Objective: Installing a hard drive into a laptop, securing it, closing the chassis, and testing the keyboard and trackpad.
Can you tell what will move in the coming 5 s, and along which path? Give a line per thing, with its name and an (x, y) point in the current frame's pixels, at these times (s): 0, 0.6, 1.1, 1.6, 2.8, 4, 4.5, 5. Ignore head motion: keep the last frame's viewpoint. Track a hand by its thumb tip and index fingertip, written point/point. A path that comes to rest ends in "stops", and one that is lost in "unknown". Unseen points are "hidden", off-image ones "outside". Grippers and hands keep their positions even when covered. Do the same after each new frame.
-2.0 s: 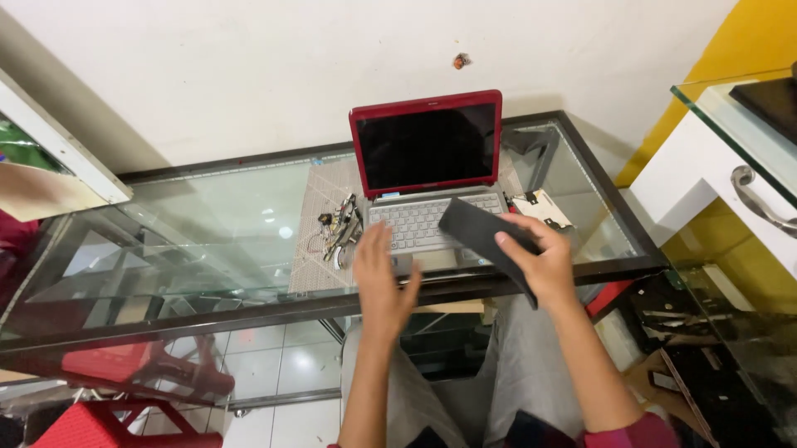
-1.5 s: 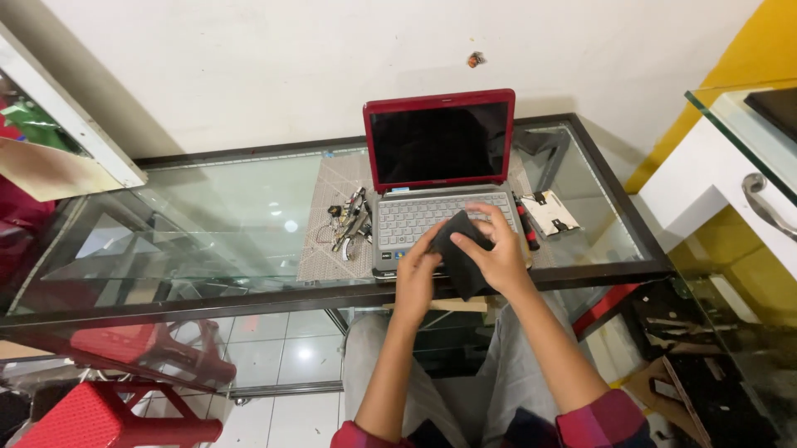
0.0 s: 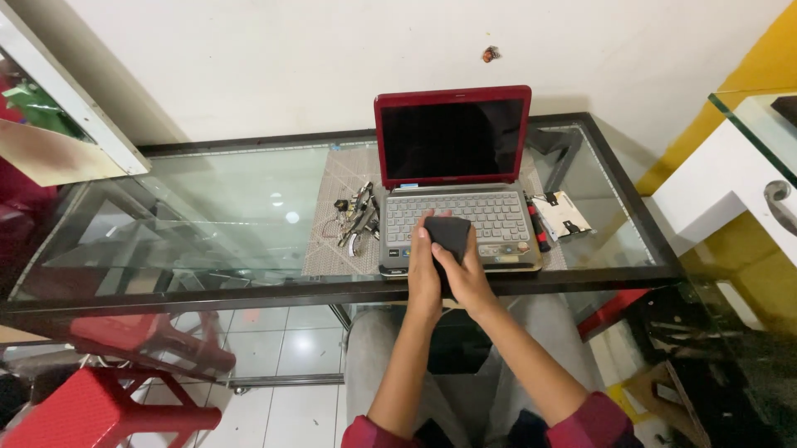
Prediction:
black cleaning cloth: (447, 239) (436, 235) (417, 194) (427, 199) (469, 203) (491, 215) (418, 234) (508, 223)
left hand: (423, 227)/(438, 208) (421, 233)/(421, 242) (412, 248)/(409, 235) (405, 250)/(408, 235) (404, 249)/(408, 239) (441, 274)/(407, 244) stops
right hand: (435, 248)/(443, 229) (434, 254)/(439, 237) (429, 204)/(414, 187) (439, 201)/(428, 191) (477, 215)/(473, 201) (491, 222)/(500, 215) (425, 239)/(419, 223) (511, 236)/(519, 221)

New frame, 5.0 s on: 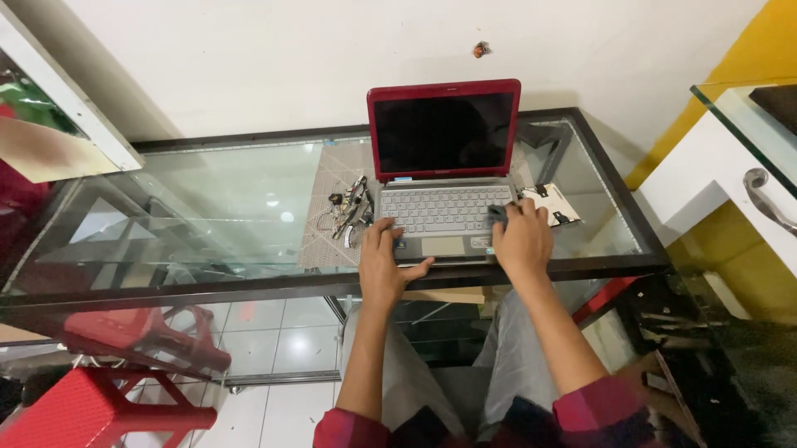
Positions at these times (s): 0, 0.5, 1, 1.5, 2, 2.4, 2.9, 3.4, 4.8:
black cleaning cloth: (497, 214) (397, 228) (453, 236) (420, 237) (505, 228) (400, 238) (489, 228) (491, 231) (384, 219)
left hand: (432, 262)/(401, 236) (425, 273)/(381, 220) (429, 273)/(379, 214) (425, 270)/(384, 216) (432, 271)/(389, 222) (427, 268)/(392, 223) (432, 272)/(392, 224) (431, 271)/(396, 226) (434, 271)/(354, 212)
right hand: (500, 227)/(508, 212) (405, 239)/(403, 223) (451, 244)/(457, 234) (422, 247)/(426, 235) (502, 237)/(514, 231) (398, 246)/(401, 232) (486, 231)/(485, 220) (485, 240)/(492, 221) (393, 226)/(384, 215)

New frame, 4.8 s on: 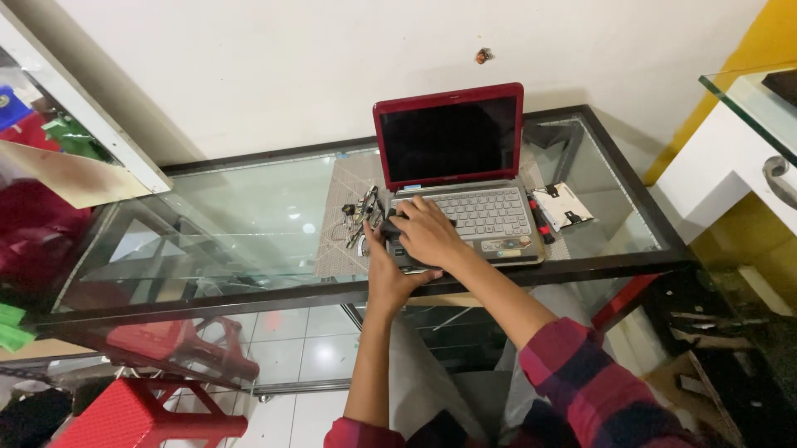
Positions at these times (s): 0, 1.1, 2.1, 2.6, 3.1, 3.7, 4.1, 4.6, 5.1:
black cleaning cloth: (394, 228) (509, 233) (507, 243) (506, 245) (506, 245) (505, 245) (493, 245) stops
left hand: (444, 276)/(364, 222) (442, 277)/(393, 227) (440, 275)/(400, 229) (445, 270)/(401, 227) (446, 268)/(399, 226) (469, 266)/(421, 227) (469, 265)/(422, 225) (452, 258)/(421, 227) (436, 250)/(431, 234)
right hand: (403, 234)/(394, 224) (515, 244)/(510, 228) (509, 257)/(510, 236) (506, 261)/(508, 238) (505, 261)/(508, 237) (504, 260)/(509, 237) (481, 256)/(500, 231) stops

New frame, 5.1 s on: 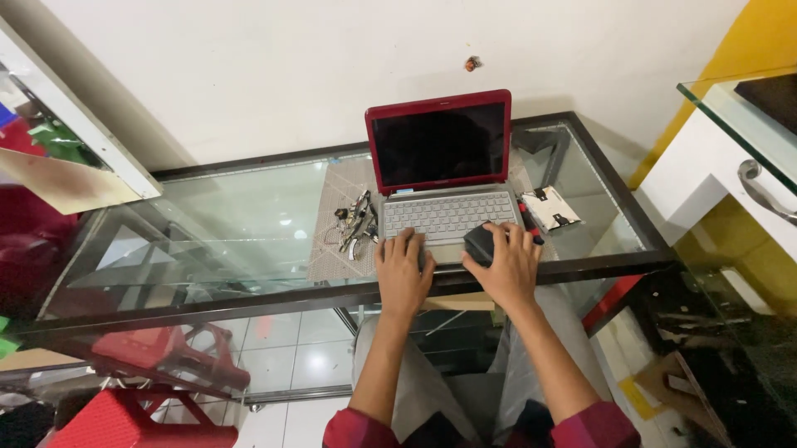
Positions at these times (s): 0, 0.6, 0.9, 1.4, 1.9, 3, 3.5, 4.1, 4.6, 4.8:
black cleaning cloth: (481, 244) (478, 228) (479, 230) (480, 228) (478, 230) (489, 228) (481, 227) (480, 212) (518, 197) (541, 206)
left hand: (428, 254)/(423, 237) (422, 232)/(415, 219) (421, 236)/(415, 220) (426, 230)/(412, 213) (427, 231)/(413, 212) (427, 245)/(421, 227) (427, 246)/(415, 222) (422, 234)/(417, 222) (433, 244)/(420, 225) (433, 242)/(420, 222)
right hand: (466, 257)/(487, 229) (463, 236)/(483, 219) (464, 238)/(482, 220) (465, 238)/(483, 220) (465, 238)/(472, 205) (481, 237)/(487, 214) (475, 237)/(472, 218) (471, 219)/(477, 202) (513, 209)/(510, 186) (540, 213)/(538, 193)

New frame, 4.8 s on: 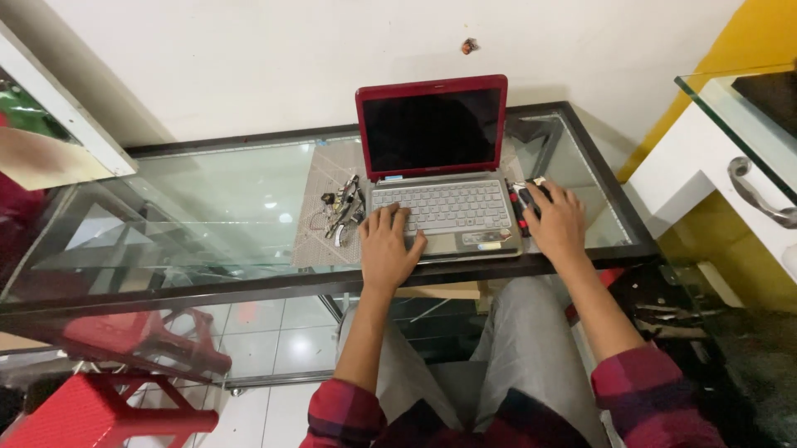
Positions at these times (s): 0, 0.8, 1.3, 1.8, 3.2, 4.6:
left hand: (421, 234)/(408, 212) (411, 230)/(400, 203) (412, 220)/(399, 201) (418, 226)/(403, 201) stops
right hand: (529, 207)/(528, 186) (523, 213)/(522, 199) (525, 214)/(525, 198) (529, 214)/(545, 180) (528, 212)/(528, 196) (527, 213)/(527, 198)

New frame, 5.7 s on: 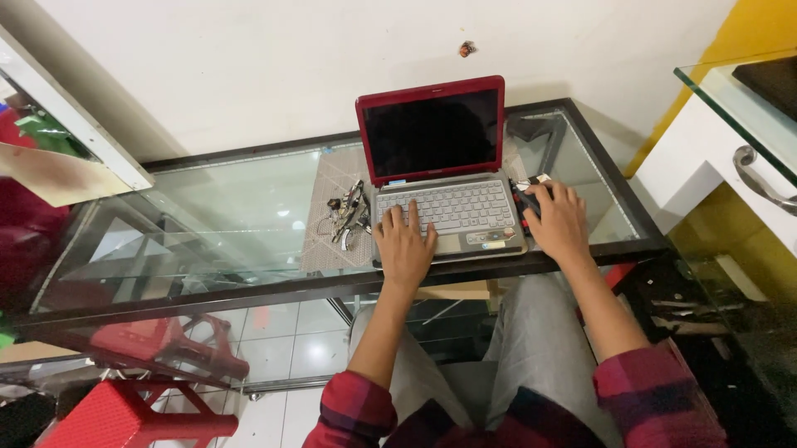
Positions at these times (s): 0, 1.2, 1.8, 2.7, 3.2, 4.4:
black cleaning cloth: (529, 203) (503, 196) (497, 191) (391, 214) (382, 199) (396, 245)
left hand: (429, 225)/(410, 205) (421, 231)/(407, 211) (406, 236)/(409, 224) (392, 242)/(369, 219) (373, 243)/(347, 216) (382, 257)/(369, 251)
right hand: (529, 210)/(528, 194) (505, 205)/(494, 181) (502, 195)/(491, 176) (399, 226)/(389, 214) (383, 213)/(376, 205) (413, 250)/(389, 249)

